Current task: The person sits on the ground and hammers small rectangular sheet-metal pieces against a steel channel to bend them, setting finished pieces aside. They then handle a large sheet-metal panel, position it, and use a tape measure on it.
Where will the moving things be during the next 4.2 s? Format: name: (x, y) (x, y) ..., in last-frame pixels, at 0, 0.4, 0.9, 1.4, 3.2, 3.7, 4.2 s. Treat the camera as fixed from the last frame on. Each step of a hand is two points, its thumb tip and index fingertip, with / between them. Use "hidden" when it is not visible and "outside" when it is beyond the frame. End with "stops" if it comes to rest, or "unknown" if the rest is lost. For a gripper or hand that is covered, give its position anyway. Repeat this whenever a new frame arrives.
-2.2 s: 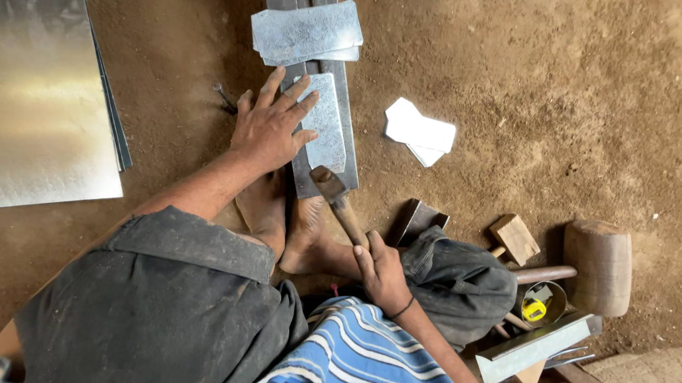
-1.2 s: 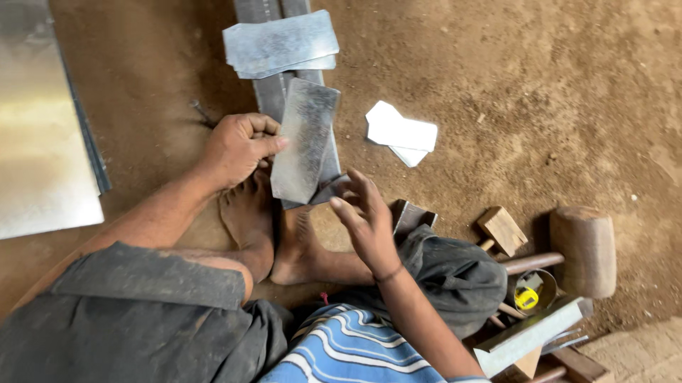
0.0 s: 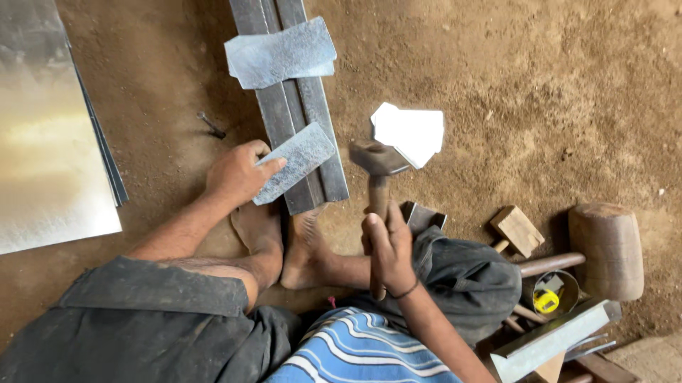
wooden-handled steel hammer: (378, 197) (355, 175) (354, 160) (385, 189) hidden hidden hidden
small sheet-metal piece with clipped corners: (294, 162) (297, 163) (300, 163) (278, 154) hidden (288, 131) (279, 136)
left hand: (283, 163)/(269, 162) (290, 163)/(272, 165) (294, 162)/(277, 164) (281, 175)/(282, 179) (285, 168)/(275, 169) (296, 150)/(290, 144) (287, 160)/(298, 156)
right hand: (370, 215)/(369, 221) (359, 194)/(363, 204) (359, 176)/(360, 185) (383, 204)/(381, 215) unknown

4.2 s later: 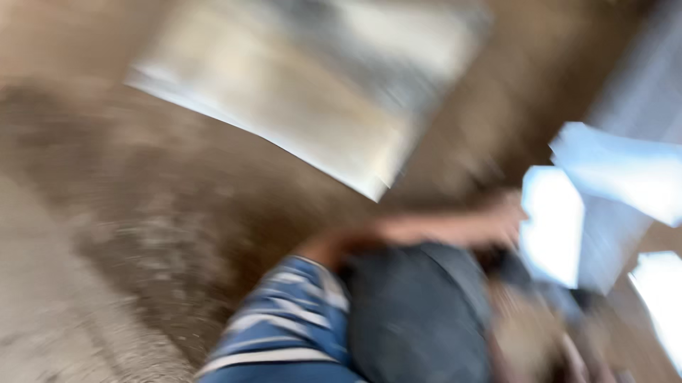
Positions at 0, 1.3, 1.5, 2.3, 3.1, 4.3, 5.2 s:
wooden-handled steel hammer: hidden (597, 301) (613, 270) hidden (608, 334) (647, 318) (635, 346)
small sheet-metal piece with clipped corners: (552, 223) (540, 258) (543, 261) (561, 251) outside outside outside
small sheet-metal piece with clipped corners: (623, 170) (623, 170) (623, 170) hidden outside (590, 267) (591, 264)
left hand: (543, 248)/(556, 252) (531, 256)/(529, 252) (535, 260)/(532, 255) (579, 239)/(586, 227) (647, 210)/(678, 157) (548, 282)/(592, 245) (551, 275)/(582, 235)
right hand: (558, 315)/(559, 324) (592, 315)/(584, 334) (604, 294)/(592, 313) unknown

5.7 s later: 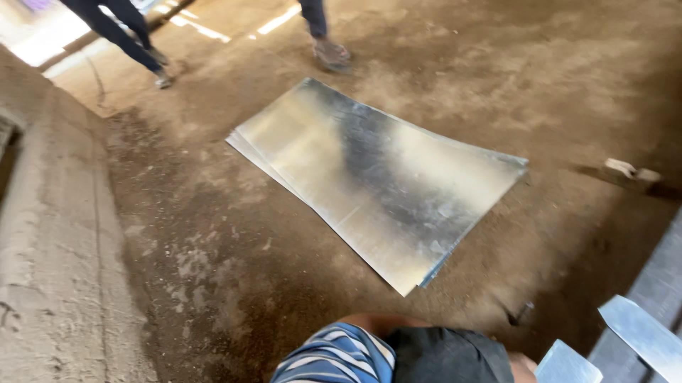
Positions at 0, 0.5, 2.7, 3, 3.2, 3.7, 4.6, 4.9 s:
small sheet-metal piece with clipped corners: (565, 368) outside (595, 378) (598, 382) outside outside (586, 366) outside
left hand: outside outside (588, 382)/outside outside outside outside (588, 372)/(581, 380) outside

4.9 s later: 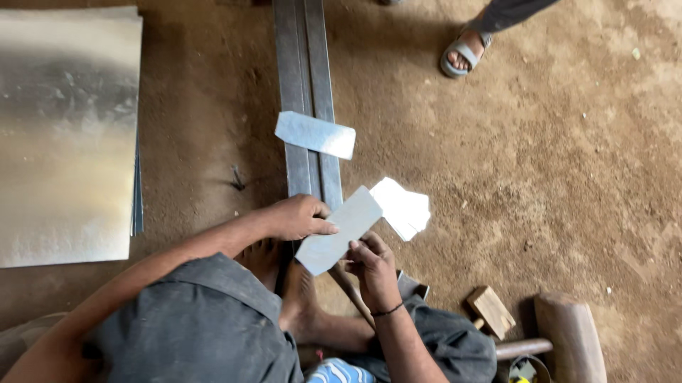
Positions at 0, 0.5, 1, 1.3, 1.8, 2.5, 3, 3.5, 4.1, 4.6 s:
wooden-handled steel hammer: (344, 283) (344, 283) (338, 275) (339, 276) (376, 253) (354, 232) (349, 212) (352, 205) (357, 197) (359, 215)
small sheet-metal piece with clipped corners: (339, 230) (393, 196) stops
small sheet-metal piece with clipped corners: (315, 134) (325, 137) (319, 150) (320, 135) (305, 209) (305, 208) (279, 227) (279, 227) (305, 186) (303, 191)
left hand: (334, 223)/(332, 222) (312, 152)/(320, 117) (312, 171)/(309, 138) (311, 160)/(310, 121) (297, 234)/(301, 206) (299, 233)/(306, 205) (266, 202)/(258, 153) (183, 126)/(145, 62) (293, 194)/(303, 174) (291, 196)/(298, 177)
right hand: (358, 245)/(357, 239) (387, 247)/(385, 240) (340, 299)/(352, 281) (342, 300)/(354, 287) (369, 269)/(366, 276) (358, 251)/(357, 265) (354, 224)/(350, 224) unknown

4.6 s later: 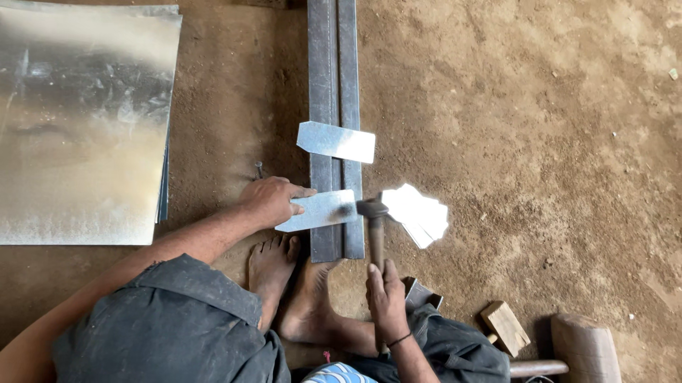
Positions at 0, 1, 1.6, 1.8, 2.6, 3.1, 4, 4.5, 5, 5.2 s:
wooden-handled steel hammer: (376, 239) (348, 256) (342, 269) (348, 270) (364, 251) (345, 238) (358, 265) stops
small sheet-metal piece with clipped corners: (317, 211) (306, 198) (307, 200) (322, 200) (297, 233) (303, 243) (331, 220) (285, 218) (369, 211) (392, 209)
small sheet-metal piece with clipped corners: (336, 141) (336, 141) (336, 141) (336, 141) (336, 141) (336, 141) (336, 141) (336, 141) (336, 141) (363, 136)
left hand: (303, 213)/(311, 193) (304, 215)/(303, 214) (302, 228)/(292, 227) (310, 213)/(329, 197) (304, 227)/(298, 236) (304, 233)/(302, 245) (324, 215)/(304, 221) (304, 240)/(286, 230) (291, 219)/(285, 200) (329, 170)/(330, 139)
right hand: (371, 265)/(372, 275) (349, 287)/(352, 299) (348, 297)/(358, 306) (351, 298)/(360, 306) (364, 283)/(362, 295) (350, 265)/(350, 274) (379, 251)/(378, 239) (334, 201)/(323, 200) unknown

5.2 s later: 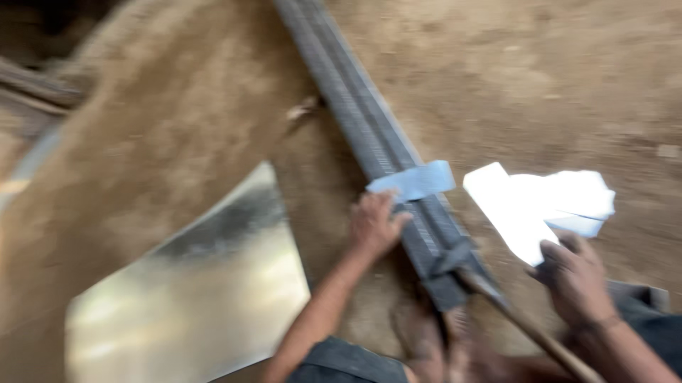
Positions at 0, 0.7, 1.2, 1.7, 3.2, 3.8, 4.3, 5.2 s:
wooden-handled steel hammer: (499, 300) (496, 287) (458, 255) (461, 257) (451, 286) (458, 303) (450, 304) (462, 292)
small sheet-metal piece with clipped corners: (511, 213) (553, 215) stops
small sheet-metal piece with clipped corners: (411, 182) (409, 272) (409, 265) (411, 264) (391, 242) stops
left hand: (412, 217)/(398, 191) (418, 267)/(391, 248) (422, 259)/(390, 242) (423, 260)/(390, 241) (399, 250)/(396, 246) (404, 249)/(400, 243) stops
right hand: (547, 244)/(547, 238) (515, 329)/(524, 339) (481, 290)/(492, 304) (484, 291)/(491, 300) (478, 323)/(486, 336) (479, 335)/(490, 346) (477, 337)/(492, 351) (482, 319)/(487, 330)

